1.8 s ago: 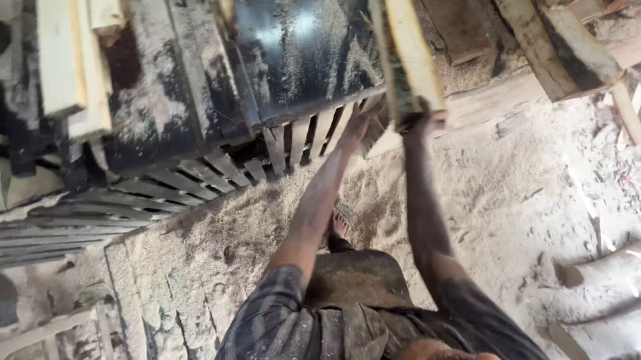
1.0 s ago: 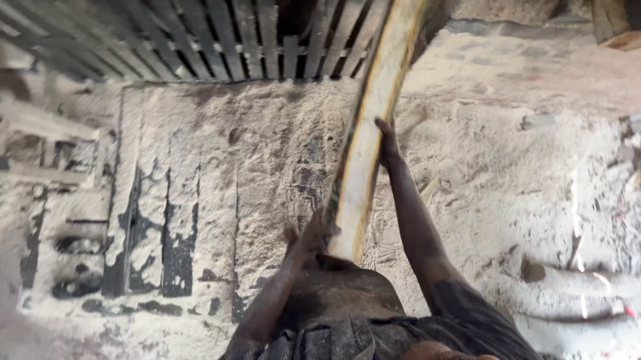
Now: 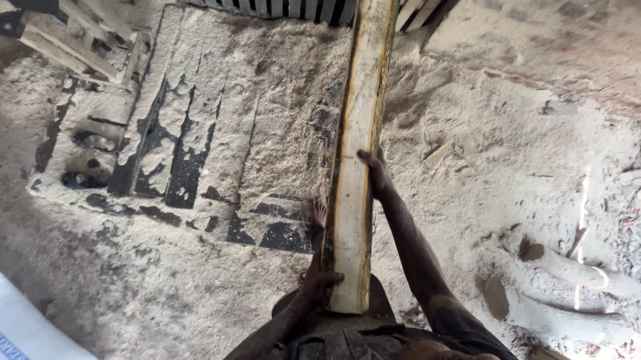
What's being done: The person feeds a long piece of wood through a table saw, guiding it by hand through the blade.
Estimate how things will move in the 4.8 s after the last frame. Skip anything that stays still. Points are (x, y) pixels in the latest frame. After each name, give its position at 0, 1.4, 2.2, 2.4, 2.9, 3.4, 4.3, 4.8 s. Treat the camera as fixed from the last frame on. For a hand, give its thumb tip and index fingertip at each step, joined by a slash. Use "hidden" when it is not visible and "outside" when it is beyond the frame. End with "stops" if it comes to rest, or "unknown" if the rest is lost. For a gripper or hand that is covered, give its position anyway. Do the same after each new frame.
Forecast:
long bark-edged timber with yellow border: (361, 155) (368, 95) (370, 57) (369, 49) (373, 29) outside outside outside
left hand: (340, 278)/(331, 245) (337, 230)/(322, 191) (340, 196)/(337, 178) (340, 189)/(337, 172) (342, 161)/(338, 133) (355, 143)/(339, 99) (375, 47)/(375, 38) outside
right hand: (362, 154)/(367, 146) (427, 40)/(437, 36) (353, 27)/outside (350, 15)/outside outside outside (396, 6)/(419, 2) outside

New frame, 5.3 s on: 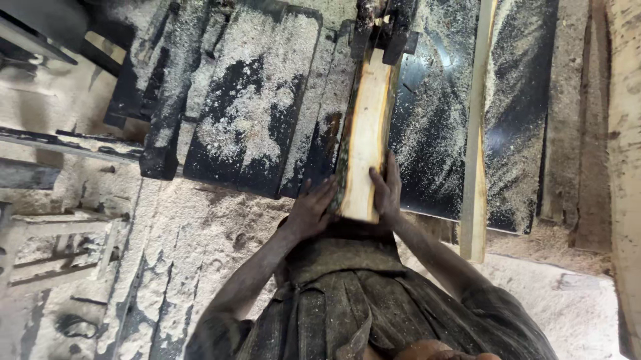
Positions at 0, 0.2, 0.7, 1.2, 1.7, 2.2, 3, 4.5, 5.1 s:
long bark-edged timber with yellow border: (369, 130) (370, 123) (364, 119) (364, 119) (364, 119) (364, 119) (364, 119) outside outside
thin narrow wood strip: (477, 132) (477, 132) (428, 181) (333, 307) (308, 327) (312, 286) (344, 116) hidden hidden
left hand: (330, 216)/(336, 184) (341, 194)/(336, 162) (382, 226)/(366, 198) outside outside outside (346, 200)/(318, 163) outside outside
right hand: (373, 169)/(388, 150) (383, 153)/(389, 136) (412, 211)/(428, 196) outside outside outside (348, 133)/(353, 128) outside/(342, 348) outside

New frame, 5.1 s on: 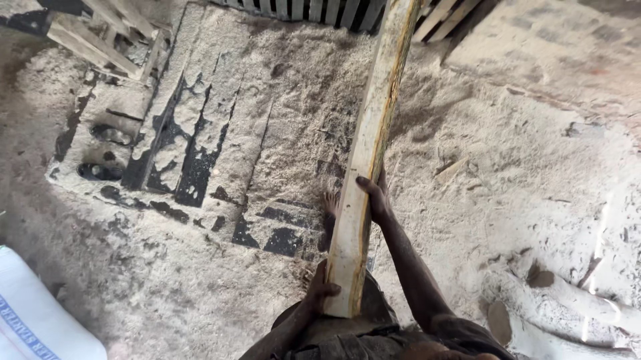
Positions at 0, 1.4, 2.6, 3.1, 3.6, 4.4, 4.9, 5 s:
long bark-edged timber with yellow border: (369, 158) (376, 101) (389, 30) outside outside outside outside outside
left hand: (335, 292)/(335, 259) (341, 241)/(342, 210) (351, 174)/(353, 152) (362, 133)/(370, 115) (370, 99)/(371, 83) (401, 9)/outside outside outside
right hand: (359, 182)/(378, 160) (364, 118)/(388, 106) (378, 47)/(402, 42) (393, 5)/(410, 4) outside (413, 54)/(406, 42) outside outside

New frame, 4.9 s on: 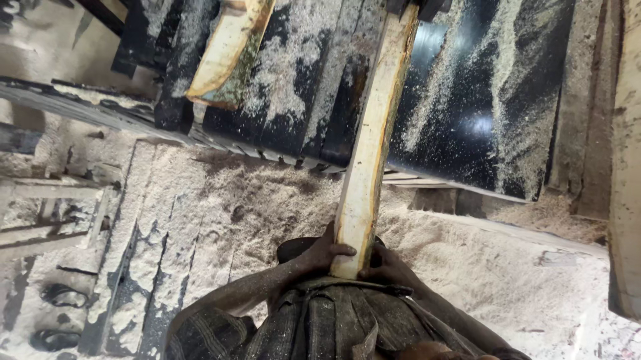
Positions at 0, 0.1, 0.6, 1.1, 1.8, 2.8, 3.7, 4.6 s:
long bark-edged timber with yellow border: (373, 140) (375, 131) (377, 102) (357, 86) (366, 50) hidden (476, 157) (476, 157)
pale speckled wavy plank: hidden hidden hidden hidden (611, 149) (317, 353) (298, 336) (323, 226)
left hand: (354, 254)/(348, 217) (355, 242)/(346, 205) (356, 180)/(341, 151) (333, 120)/(330, 114) (323, 101)/(307, 89) outside outside (299, 345)/(305, 322)
right hand: (360, 273)/(359, 253) (362, 260)/(361, 240) (364, 199)/(362, 183) (395, 145)/(420, 113) (578, 111)/(635, 94) outside outside/(322, 349) (307, 297)/(343, 257)

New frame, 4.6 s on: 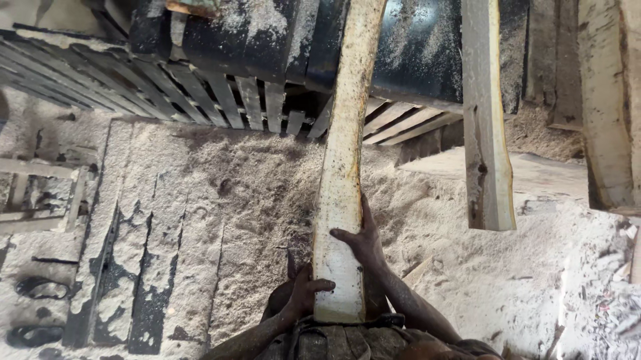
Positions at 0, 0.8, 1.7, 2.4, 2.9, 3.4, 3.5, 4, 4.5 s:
long bark-edged timber with yellow border: (486, 115) (486, 115) (486, 115) (439, 101) (367, 204) (347, 286) (346, 286) (346, 274) (344, 263)
pale speckled wavy plank: (343, 160) (359, 74) (357, 20) (512, 56) stops
left hand: (328, 286)/(330, 267) (345, 180)/(344, 169) (350, 72)/(328, 44) (401, 113)/(370, 90) (358, 350)/(349, 317) outside outside outside outside
right hand: (333, 232)/(363, 193) (357, 145)/(378, 125) (363, 59)/(373, 61) (438, 117)/(449, 95) (364, 233)/(383, 207) (333, 357)/(368, 305) outside/(365, 307) (329, 333)/(366, 282) (322, 316)/(361, 269)

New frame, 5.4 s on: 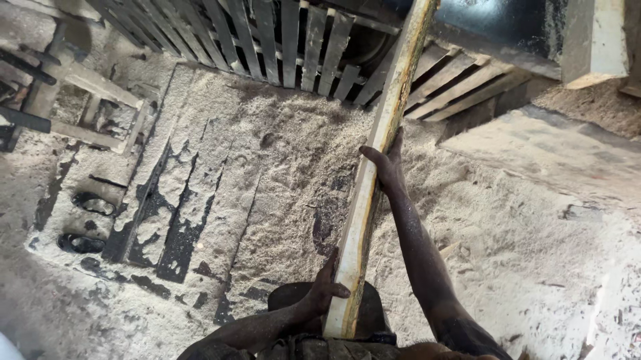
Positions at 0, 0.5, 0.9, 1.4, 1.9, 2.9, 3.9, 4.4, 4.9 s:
long bark-edged timber with yellow border: (374, 168) (382, 119) (385, 86) (399, 40) (417, 9) outside outside hidden hidden
pale speckled wavy plank: (596, 42) (596, 42) (596, 42) (596, 42) (596, 42) (596, 42) (489, 22) (380, 143) (362, 150)
left hand: (344, 296)/(344, 247) (350, 243)/(356, 203) (350, 211)/(355, 180) (361, 162)/(369, 132) (386, 116)/(376, 82) outside (434, 57)/(417, 37) (343, 264)/(349, 235) (335, 266)/(333, 238)
right hand: (361, 153)/(407, 129) (372, 110)/(412, 86) (376, 76)/(414, 52) (385, 64)/(415, 53) (388, 164)/(396, 126) (420, 1)/outside (463, 41)/(518, 18) (353, 194)/(386, 165) (339, 191)/(374, 155)

